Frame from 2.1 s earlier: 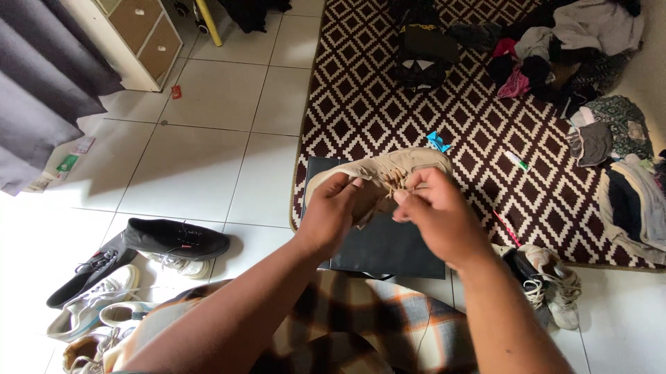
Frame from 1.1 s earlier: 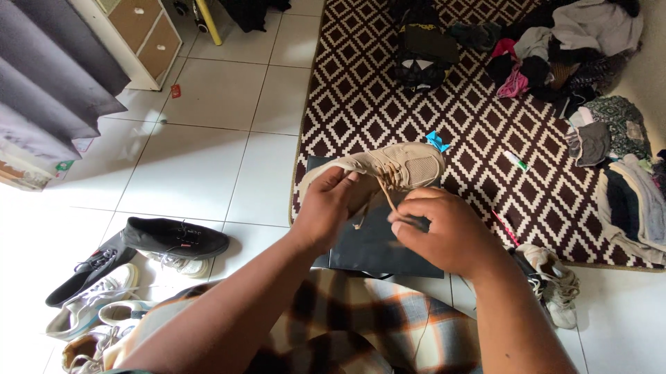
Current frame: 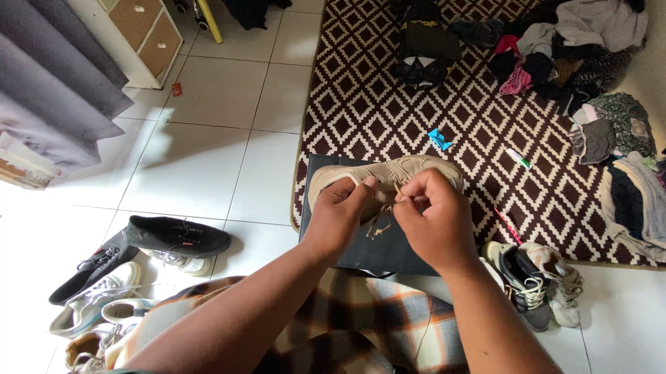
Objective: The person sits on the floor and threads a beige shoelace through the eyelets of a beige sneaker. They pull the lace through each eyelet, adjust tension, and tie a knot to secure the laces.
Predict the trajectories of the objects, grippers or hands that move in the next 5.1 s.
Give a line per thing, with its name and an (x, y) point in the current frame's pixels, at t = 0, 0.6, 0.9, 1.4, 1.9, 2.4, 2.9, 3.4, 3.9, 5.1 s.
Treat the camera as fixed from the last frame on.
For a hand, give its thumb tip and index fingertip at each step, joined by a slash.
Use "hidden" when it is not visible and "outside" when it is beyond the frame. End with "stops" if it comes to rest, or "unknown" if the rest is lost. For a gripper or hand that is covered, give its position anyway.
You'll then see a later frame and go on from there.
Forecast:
beige sneaker: (385, 181) (383, 182) (381, 188) (381, 193) (379, 195) (379, 195) (380, 185) (379, 180) (376, 178) (372, 180)
beige shoelace: (390, 203) (395, 201) (397, 201) (408, 194) (421, 180) (371, 204) (378, 201) (373, 200) (374, 198) (390, 188)
left hand: (370, 180)/(370, 202) (373, 185)/(379, 199) (374, 191)/(370, 210) (374, 190)/(369, 212) (374, 194)/(374, 213) (367, 197)/(375, 189) (378, 204)/(378, 195) (364, 190)/(374, 182) (368, 193)/(370, 188) (357, 184)/(372, 186)
right hand: (399, 198)/(406, 197) (407, 201)/(416, 218) (424, 186)/(410, 196) (458, 181)/(438, 183) (476, 179)/(460, 197) (424, 196)/(395, 172) (395, 200)/(402, 204) (396, 197)/(404, 198) (390, 194)/(397, 194) (415, 210)/(419, 211)

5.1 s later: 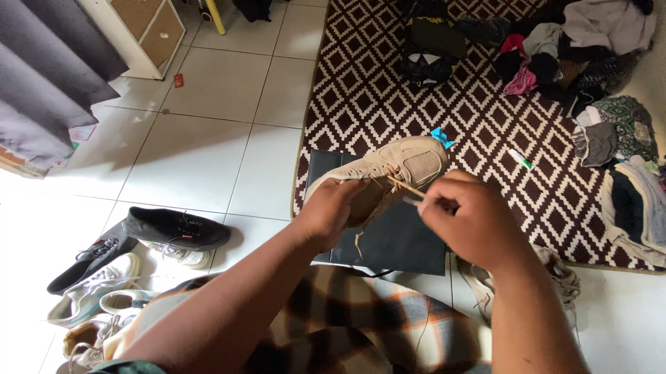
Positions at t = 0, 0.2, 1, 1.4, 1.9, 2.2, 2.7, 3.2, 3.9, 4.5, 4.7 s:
left hand: (361, 179)/(376, 181) (365, 182)/(381, 187) (374, 195)/(384, 201) (372, 189)/(381, 197) (369, 184)/(374, 190) (360, 184)/(366, 190) (360, 179)/(370, 185) (356, 183)/(360, 193) (366, 180)/(378, 184) (358, 170)/(367, 175) (362, 178)/(366, 184)
right hand: (421, 207)/(424, 208) (411, 225)/(401, 216) (402, 186)/(412, 193) (408, 189)/(418, 187) (432, 188)/(436, 180) (436, 206)/(432, 198) (464, 190)/(462, 184) (454, 207)/(441, 203) (412, 214)/(428, 219) (418, 216)/(441, 220) (411, 203)/(423, 200)

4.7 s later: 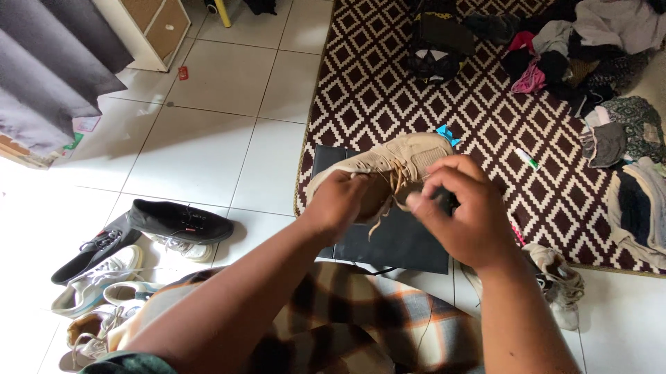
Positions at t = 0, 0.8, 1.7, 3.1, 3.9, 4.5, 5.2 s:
beige sneaker: (382, 172) (385, 179) (386, 182) (387, 197) (384, 197) (382, 190) (382, 186)
beige shoelace: (398, 182) (399, 203) (404, 206) (418, 187) (395, 190) (395, 187) (402, 185)
left hand: (365, 176)/(369, 181) (383, 190)/(390, 192) (372, 196)/(374, 199) (401, 199)/(394, 214) (382, 202)/(387, 203) (386, 202)/(392, 211) (391, 206)/(398, 193)
right hand: (415, 201)/(427, 198) (407, 192)/(415, 198) (407, 203)/(406, 209) (443, 189)/(421, 166) (427, 186)/(416, 160) (405, 195)/(415, 193) (415, 188)/(420, 189)

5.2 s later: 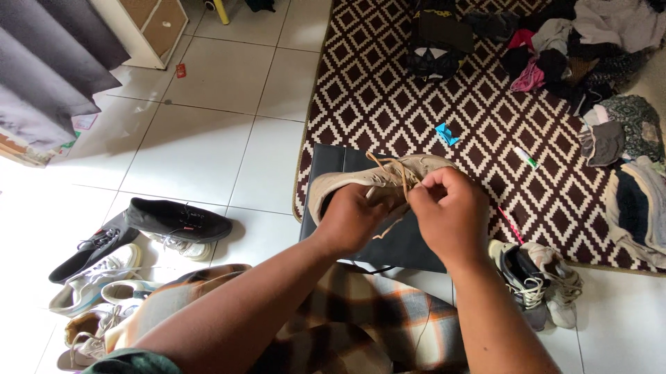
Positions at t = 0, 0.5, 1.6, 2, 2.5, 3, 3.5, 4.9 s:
beige sneaker: (383, 184) (380, 181) (383, 195) (390, 208) (385, 208) (382, 212) (374, 203) (380, 174)
beige shoelace: (403, 183) (403, 188) (406, 190) (421, 203) (408, 199) (399, 197) (395, 191) (395, 169)
left hand: (391, 204)/(399, 191) (384, 196)/(393, 190) (382, 207)/(391, 203) (384, 222)/(393, 218) (384, 214)/(393, 213) (391, 191)/(384, 214) (383, 183)/(388, 202) (374, 190)/(380, 181)
right hand: (416, 186)/(421, 187) (415, 187)/(417, 180) (458, 168)/(435, 148) (451, 178)/(437, 192) (428, 180)/(427, 185) (420, 184)/(421, 183) (420, 180)/(412, 177) (404, 189)/(414, 194)

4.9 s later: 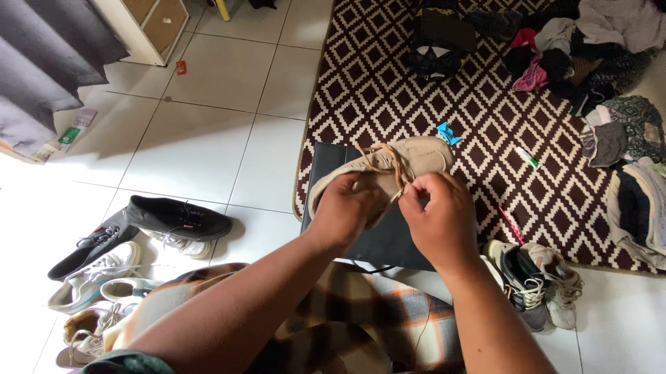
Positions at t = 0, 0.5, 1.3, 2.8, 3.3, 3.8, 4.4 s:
beige shoelace: (396, 169) (399, 175) (397, 178) (410, 179) (406, 173) (408, 170) (405, 178)
left hand: (375, 190)/(381, 181) (372, 186)/(377, 175) (361, 175)/(372, 172) (403, 219)/(378, 179) (386, 192)/(383, 171) (382, 187)/(383, 167) (384, 191)/(391, 176)
right hand: (406, 189)/(415, 195) (425, 183)/(431, 180) (420, 212)/(433, 218) (424, 205)/(428, 219) (410, 211)/(423, 208) (410, 187)/(422, 195) (407, 176)/(416, 183)

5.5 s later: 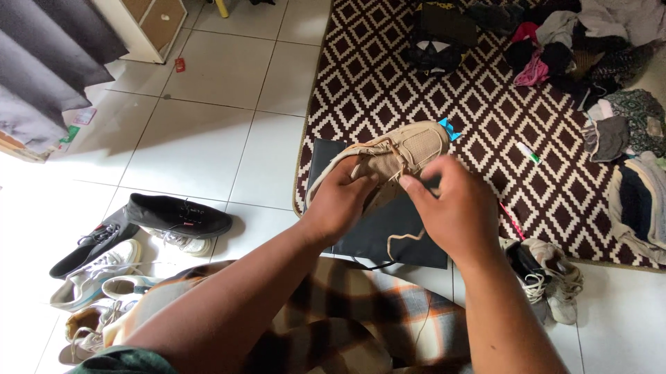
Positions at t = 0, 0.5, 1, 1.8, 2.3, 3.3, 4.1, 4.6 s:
beige sneaker: (380, 164) (383, 169) (379, 161) (386, 172) (381, 173) (358, 216) (365, 214) (365, 214)
beige shoelace: (402, 166) (417, 171) (425, 166) (404, 227) (415, 216) (409, 215) (417, 215) (412, 222)
left hand: (375, 172)/(382, 165) (380, 176)/(390, 171) (370, 168)/(378, 163) (382, 179)/(389, 181) (375, 177)/(381, 179) (360, 205)/(353, 204) (322, 106)/(335, 122) (406, 173)/(411, 172)
right hand: (409, 181)/(430, 182) (430, 175)/(422, 157) (436, 170)/(436, 179) (416, 182)/(424, 189) (420, 180)/(422, 185) (409, 186)/(414, 188) (439, 167)/(424, 182) (413, 176)/(408, 185)

